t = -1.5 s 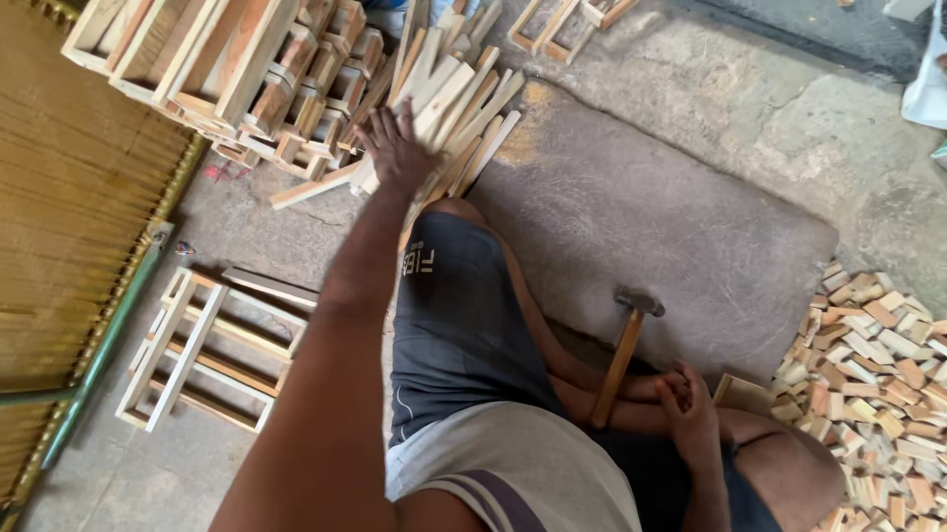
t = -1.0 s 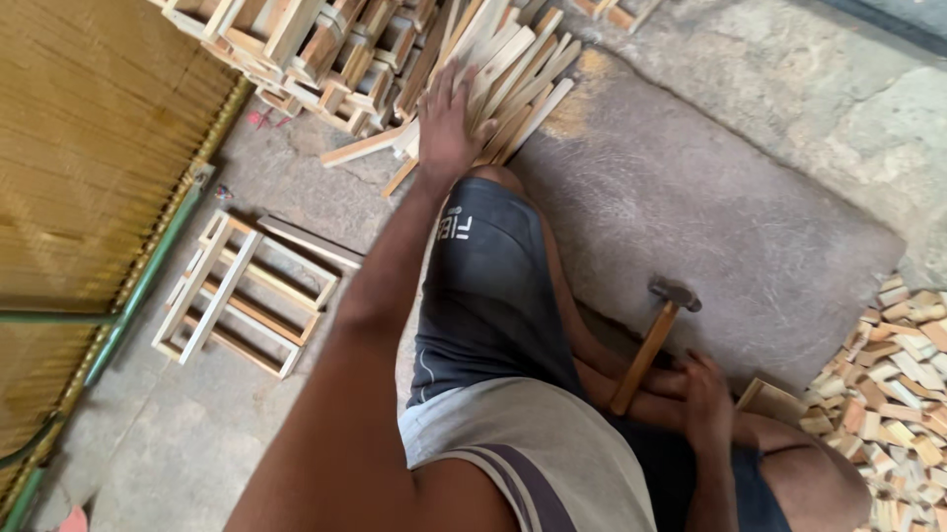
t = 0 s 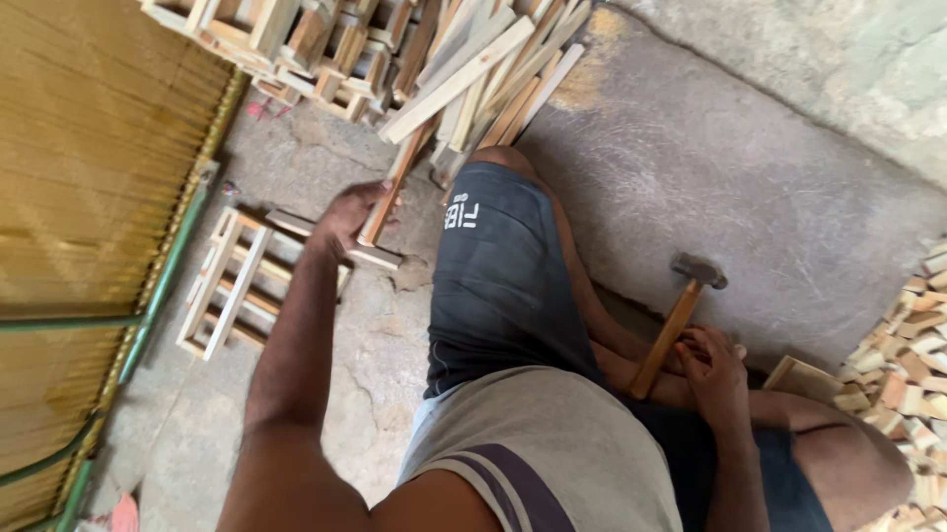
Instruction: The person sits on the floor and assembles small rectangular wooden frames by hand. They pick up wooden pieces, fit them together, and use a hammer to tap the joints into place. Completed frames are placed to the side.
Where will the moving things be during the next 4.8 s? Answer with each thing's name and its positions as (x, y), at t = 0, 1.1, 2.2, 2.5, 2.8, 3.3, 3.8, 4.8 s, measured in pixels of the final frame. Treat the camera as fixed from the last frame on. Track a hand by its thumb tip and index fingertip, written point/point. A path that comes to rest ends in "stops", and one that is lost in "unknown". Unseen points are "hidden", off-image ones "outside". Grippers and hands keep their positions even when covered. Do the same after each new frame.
hammer with wooden handle: (672, 327) (672, 327) (672, 327) (672, 327) (672, 327) (672, 327) (672, 327) (703, 280)
orange and cream wooden strip: (394, 183) (637, 239) (652, 240) (649, 221) (686, 184) (640, 165) (646, 177) (629, 169)
small pale wooden block: hidden hidden (817, 301) (702, 276) (706, 259) (671, 213) stops
left hand: (394, 188)/(403, 193) (650, 185)/(658, 195) (641, 168)/(658, 175) (628, 143)/(655, 135) (673, 114)/(691, 86) (676, 220)/(696, 196) (676, 225)/(696, 205) (671, 224)/(675, 206)
right hand: (681, 347)/(688, 332) (628, 349)/(637, 333) (847, 309)/(836, 297) (709, 284)/(704, 267) (701, 263)/(707, 250) (660, 228)/(676, 210) (671, 224)/(683, 211) (697, 303)/(712, 295)

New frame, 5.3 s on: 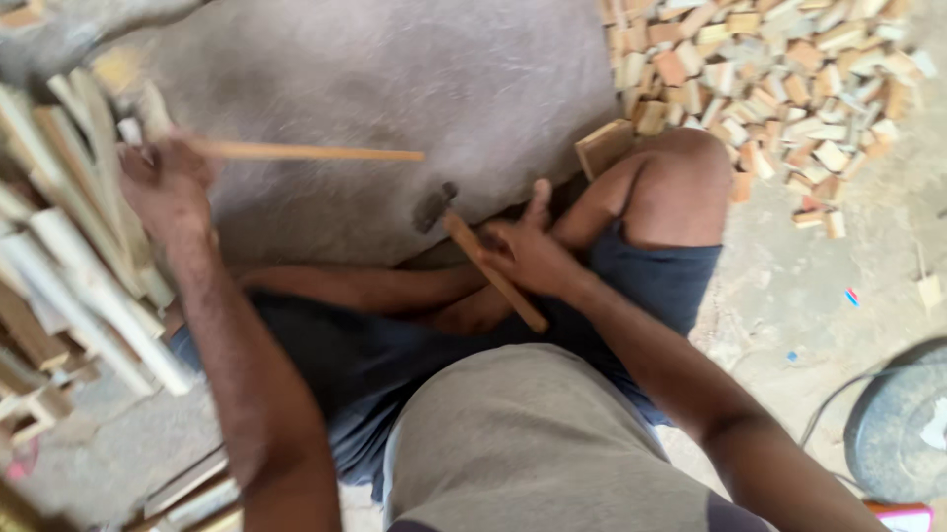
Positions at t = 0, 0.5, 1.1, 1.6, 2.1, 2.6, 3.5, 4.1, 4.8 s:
hammer with wooden handle: (481, 260) (475, 261) (475, 261) (475, 261) (475, 261) (475, 261) (585, 196) (499, 236) (481, 240)
orange and cream wooden strip: (296, 151) (332, 186) (340, 182) (194, 156) (300, 179) (296, 184) (308, 178) (287, 161) (291, 186)
small pale wooden block: (154, 118) (253, 181) (245, 191) (168, 237) (206, 208) (212, 210) (216, 212) (333, 166) (179, 229)
small tan wooden block: hidden hidden (498, 112) (407, 132) (395, 154) (388, 156) (398, 152) (288, 137) (387, 129)
left hand: (168, 136)/(175, 143) (259, 183)/(235, 185) (396, 174)/(387, 143) (230, 82)/(202, 35) (395, 168)/(381, 137) (394, 164)/(385, 137) (401, 162)/(381, 105) (293, 174)/(250, 144) (84, 188)/(51, 186)
right hand: (485, 254)/(490, 236) (675, 36)/(676, 14) (493, 106)/(491, 101) (411, 151)/(403, 123) (398, 161)/(394, 140) (400, 165)/(396, 145) (510, 220)/(526, 182) (489, 258)/(503, 242) (452, 234)/(470, 205)

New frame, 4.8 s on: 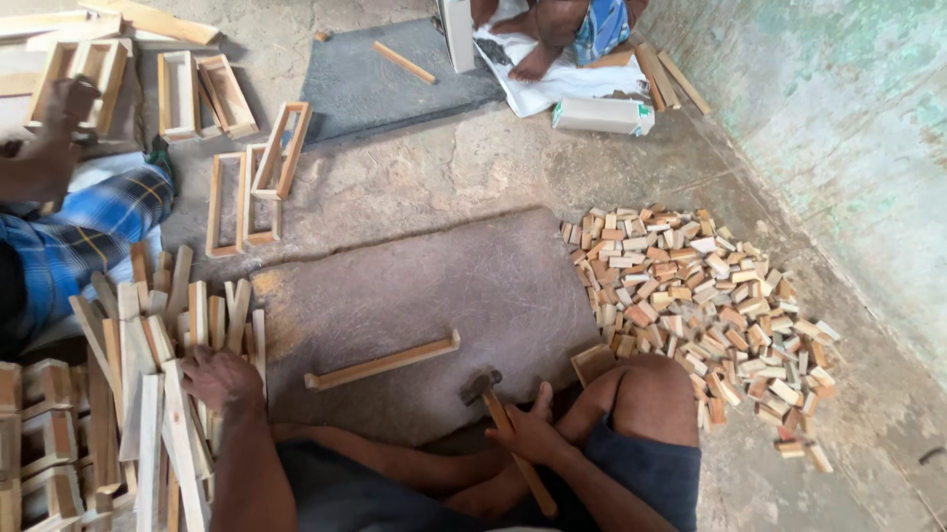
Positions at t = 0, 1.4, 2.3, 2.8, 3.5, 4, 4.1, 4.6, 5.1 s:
hammer with wooden handle: (512, 440) (512, 441) (512, 441) (512, 441) (517, 426) (506, 431) (510, 420) (523, 362) (514, 396)
orange and cream wooden strip: (385, 364) (385, 364) (385, 364) (385, 364) (380, 369) (377, 370) (379, 369) (382, 372) (365, 331)
small pale wooden block: (311, 381) (311, 381) (311, 381) (311, 381) (314, 377) (314, 376) (315, 374) (311, 381) (386, 371)
small tan wooden block: (454, 340) (454, 340) (454, 340) (454, 340) (461, 336) (461, 337) (461, 336) (458, 340) (410, 374)
cream wooden strip with a knot: hidden (184, 385) (435, 333) (425, 339) (388, 352) (389, 353) (389, 352) (385, 357) (356, 328)
left hand: (236, 355)/(216, 351) (122, 390)/(112, 363) (395, 303)/(398, 291) (396, 303)/(392, 281) (461, 344)/(450, 324) (458, 342)/(453, 324) (458, 342)/(452, 326) (455, 348)/(437, 296) (305, 291)/(323, 281)
right hand: (488, 432)/(505, 411) (456, 416)/(452, 392) (500, 383)/(486, 388) (474, 420)/(476, 392) (504, 425)/(501, 401) (503, 445)/(516, 426) (504, 434)/(513, 415) (509, 385)/(515, 388) (511, 419)/(523, 424)

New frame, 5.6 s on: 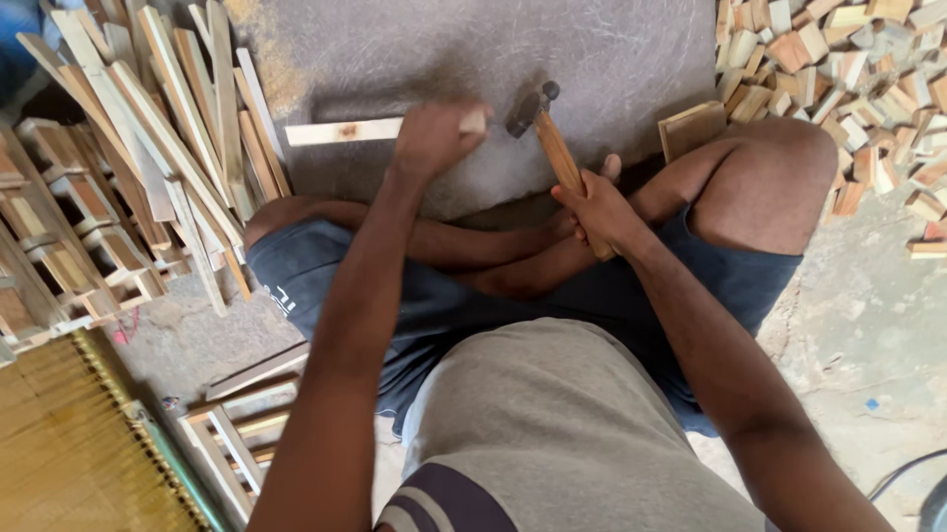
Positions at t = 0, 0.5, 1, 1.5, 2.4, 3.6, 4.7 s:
hammer with wooden handle: (565, 170) (558, 139) (557, 118) (538, 105) (550, 228) stops
orange and cream wooden strip: hidden hidden hidden hidden (367, 221) (254, 465) (254, 465)
small pale wooden block: (482, 124) (472, 101) (472, 100) (473, 104) hidden hidden hidden
cream wooden strip with a knot: (385, 130) (366, 128) (364, 128) (377, 128) (348, 224) (228, 483) (228, 483)
greyish beige wooden strip: (263, 369) (263, 369) (263, 369) (263, 369) (263, 369) (249, 392) (371, 188)
left hand: (483, 139)/(483, 110) (475, 110)/(466, 84) (476, 106)/(464, 83) (477, 107)/(447, 38) (378, 325)/(289, 254) (299, 377)/(295, 362) (285, 130)/(308, 114)
right hand: (551, 188)/(567, 196) (535, 171)/(541, 173) (541, 161)/(554, 151) (544, 150)/(559, 137) (431, 344)/(412, 277) (518, 226)/(512, 206) (651, 142)/(642, 134)

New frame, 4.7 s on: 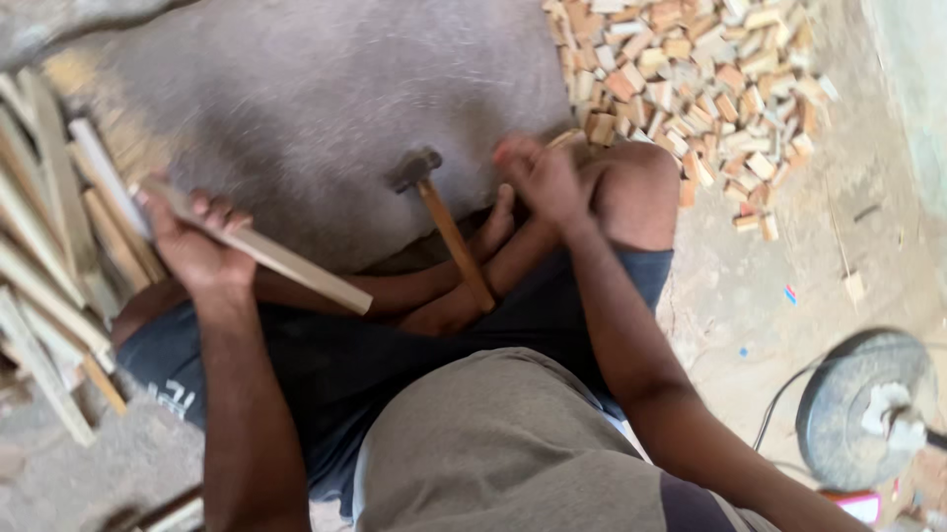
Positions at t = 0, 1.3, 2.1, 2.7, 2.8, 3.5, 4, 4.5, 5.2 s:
hammer with wooden handle: (447, 232) (447, 232) (447, 232) (447, 232) (448, 246) (424, 190) (493, 225) stops
greyish beige wooden strip: (257, 247) (262, 242) (249, 222) (258, 222) (257, 221) (230, 221) (333, 191) (349, 183) (285, 197)
small light brown wooden block: hidden (420, 136) (345, 184) (349, 185) (349, 185) (332, 184) (253, 186) (250, 185) hidden
small orange and cream wooden block: hidden hidden hidden hidden hidden hidden hidden (548, 70) (379, 173)
left hand: (145, 199)/(170, 179) (149, 205)/(154, 170) (347, 199)/(334, 168) (353, 194)/(339, 171) (352, 195)/(338, 173) (335, 191)/(312, 166) (262, 199)/(246, 212) (380, 180)/(361, 146) (383, 186)/(372, 151)
right hand: (516, 162)/(507, 156) (411, 139)/(406, 133) (350, 194)/(346, 176) (391, 196)/(411, 152) (423, 222)/(435, 209) (437, 223)/(446, 211) (624, 89)/(637, 73) (565, 76)/(566, 77) (383, 180)/(380, 165)

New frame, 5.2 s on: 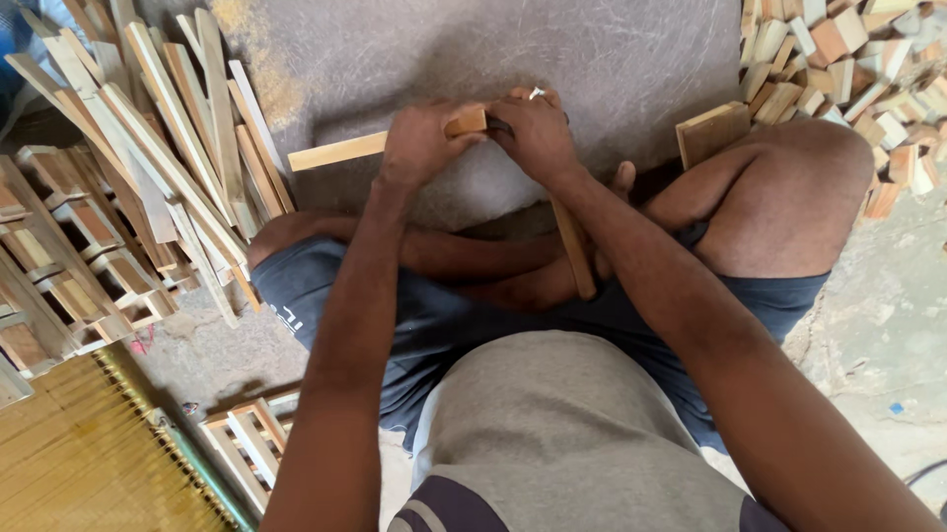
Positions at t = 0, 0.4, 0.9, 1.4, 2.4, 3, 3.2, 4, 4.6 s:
hammer with wooden handle: (565, 222) (565, 222) (565, 222) (568, 164) (545, 251) (540, 245) stops
greyish beige wooden strip: (386, 142) (385, 142) (385, 142) (394, 137) stops
small orange and cream wooden block: (485, 121) (483, 120) (481, 121) (489, 122) (316, 167) stops
pale tan wooden strip: (218, 106) (218, 106) (218, 106) (218, 106) (218, 106) (201, 108) (206, 114) (449, 136) (439, 134)
left hand: (485, 138)/(478, 98) (482, 137)/(478, 101) (483, 132)/(480, 101) (489, 131)/(479, 69) (307, 166)/(310, 159) (217, 157)/(188, 149) (224, 144)/(227, 139) (348, 68)/(376, 29) (363, 50)/(367, 16)
right hand: (488, 130)/(488, 113) (487, 130)/(485, 110) (485, 133)/(483, 110) (558, 188)/(577, 164) (525, 232)/(548, 196) (517, 237)/(537, 200) (515, 230)/(526, 192) (555, 212)/(558, 200) (540, 204)/(513, 216)

